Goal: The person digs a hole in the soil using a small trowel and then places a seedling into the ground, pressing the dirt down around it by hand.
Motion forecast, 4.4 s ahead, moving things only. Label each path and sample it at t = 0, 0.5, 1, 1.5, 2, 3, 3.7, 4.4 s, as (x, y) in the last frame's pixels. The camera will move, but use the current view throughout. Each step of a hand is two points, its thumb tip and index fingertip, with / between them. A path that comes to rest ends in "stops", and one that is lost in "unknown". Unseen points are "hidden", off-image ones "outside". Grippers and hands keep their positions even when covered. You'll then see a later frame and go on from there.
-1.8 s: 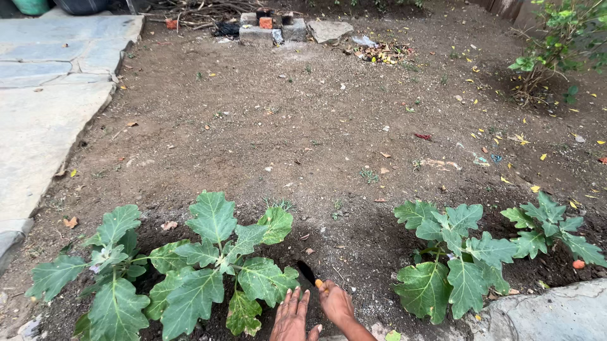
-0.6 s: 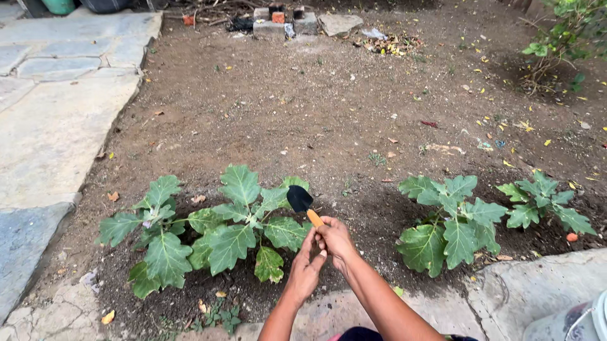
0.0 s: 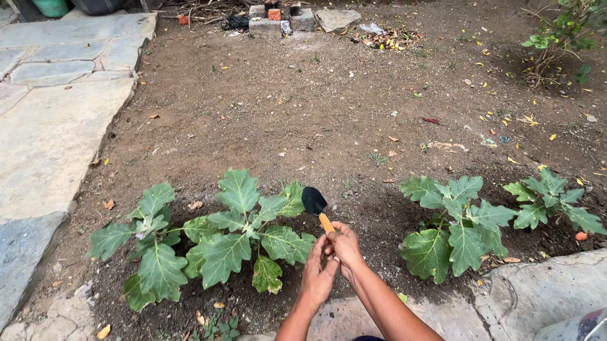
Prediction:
small black trowel with orange handle: (321, 213) (326, 224) (325, 243) (318, 236) (324, 230) (320, 216) (318, 209) (321, 229)
left hand: (336, 257)/(325, 234) (337, 256)/(328, 239) (332, 263)/(327, 247) (328, 251)/(326, 242) (308, 243)/(306, 233) (302, 242)/(298, 232) (337, 243)/(322, 222) (341, 248)/(323, 225)
right hand: (329, 234)/(331, 224) (332, 238)/(334, 231) (333, 249)/(332, 245) (322, 244)/(324, 241) (333, 236)/(332, 234) (331, 224)/(332, 221) (327, 215)/(327, 213) (330, 229)/(330, 231)

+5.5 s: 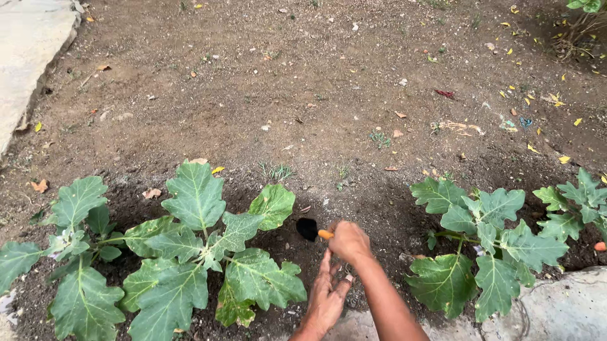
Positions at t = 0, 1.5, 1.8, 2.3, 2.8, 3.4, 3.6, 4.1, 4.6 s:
small black trowel with orange handle: (318, 232) (311, 264) (316, 248) (317, 240) (323, 232) (318, 240) (313, 258) (312, 246) (316, 242)
left hand: (347, 283)/(326, 250) (351, 299)/(326, 257) (354, 292)/(331, 248) (349, 287)/(328, 249) (355, 288)/(329, 256) (358, 284)/(328, 253) (354, 290)/(320, 261) (353, 275)/(320, 247) (360, 279)/(322, 248)
right hand: (331, 242)/(330, 235) (328, 260)/(326, 257) (332, 249)/(328, 248) (332, 247)/(330, 244) (335, 250)/(334, 238) (329, 252)/(329, 246) (324, 263)/(323, 259) (320, 255)/(322, 252) (326, 246)/(324, 248)

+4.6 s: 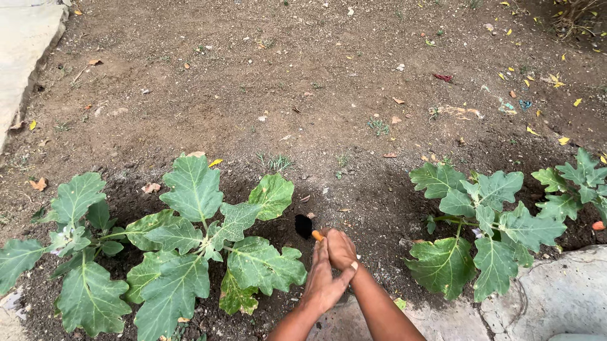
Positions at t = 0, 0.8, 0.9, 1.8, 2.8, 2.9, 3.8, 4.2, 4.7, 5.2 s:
small black trowel with orange handle: (312, 232) (309, 207) (311, 208) (308, 214) (304, 219) (301, 218) (312, 232) (317, 225) (312, 246) (314, 232)
left hand: (355, 266)/(318, 237) (303, 250)/(292, 238) (303, 250)/(294, 238) (307, 255)/(297, 241) (306, 258)/(295, 241) (306, 259)/(295, 242) (317, 262)/(305, 246) (317, 261)/(304, 245) (310, 259)/(296, 245) (322, 234)/(328, 226)
right hand: (322, 235)/(320, 238) (318, 223)/(319, 214) (317, 226)/(319, 215) (316, 233)/(317, 219) (315, 237)/(315, 223) (313, 236)/(311, 221) (336, 240)/(322, 228) (338, 238)/(328, 224) (339, 253)/(330, 242) (343, 238)/(336, 232)

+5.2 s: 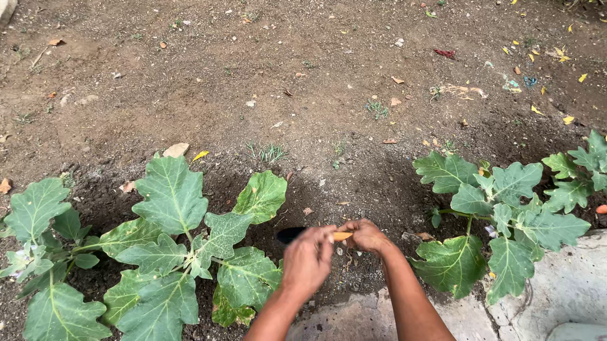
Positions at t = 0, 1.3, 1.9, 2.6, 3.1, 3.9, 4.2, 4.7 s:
small black trowel with orange handle: (313, 236) (327, 225) (325, 234) (301, 232) (295, 247) (299, 243) (297, 244) (289, 251)
left hand: (323, 245)/(330, 235) (271, 228)/(265, 225) (278, 216)/(266, 208) (272, 206)/(271, 198) (263, 202)/(267, 198) (280, 212)/(278, 206) (284, 220)/(271, 216) (303, 257)/(291, 260)
right hand: (345, 241)/(338, 235) (357, 237)/(347, 223) (356, 242)/(344, 229) (336, 243)/(319, 232) (325, 275)/(309, 251) (311, 270)/(314, 254) (308, 272)/(313, 257) (293, 279)/(294, 267)

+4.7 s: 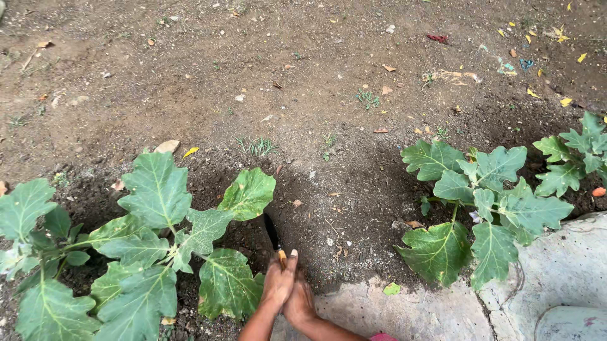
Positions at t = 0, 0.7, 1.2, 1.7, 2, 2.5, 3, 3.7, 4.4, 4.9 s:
small black trowel with orange handle: (279, 246) (280, 241) (283, 226) (276, 231) (280, 219) (278, 226) (286, 217) (279, 222) stops
left hand: (293, 253)/(283, 256) (292, 265)/(280, 258) (308, 278)/(292, 259) (290, 263)/(274, 253) (291, 268)/(276, 254) (289, 263)/(280, 251) (301, 263)/(290, 247) (295, 263)/(288, 249) (285, 259)/(282, 248) (294, 260)/(287, 247)
right hand: (284, 275)/(284, 263) (285, 262)/(286, 247) (299, 236)/(297, 227) (285, 244)/(282, 233) (285, 237)/(286, 217) (288, 241)/(287, 225) (295, 230)/(294, 215) (289, 233)/(288, 222) (287, 241)/(287, 232) (292, 240)/(295, 232)

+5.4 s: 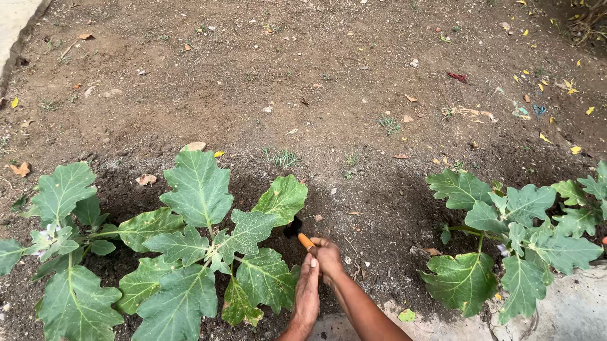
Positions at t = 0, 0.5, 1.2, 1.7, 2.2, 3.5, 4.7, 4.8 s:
small black trowel with orange handle: (300, 235) (308, 219) (304, 223) (301, 231) (302, 223) (302, 225) (315, 230) (313, 234)
left hand: (310, 261)/(306, 254) (317, 258)/(309, 248) (315, 259)/(309, 246) (313, 258)/(307, 247) (319, 259)/(307, 245) (325, 264)/(311, 249) (291, 276)/(291, 262) (292, 277)/(290, 262)
right hand: (312, 249)/(311, 241) (323, 238)/(317, 220) (314, 237)/(313, 228) (308, 243)/(306, 238) (310, 236)/(312, 228) (316, 242)/(308, 226) (335, 236)/(325, 230) (324, 235)/(325, 235)

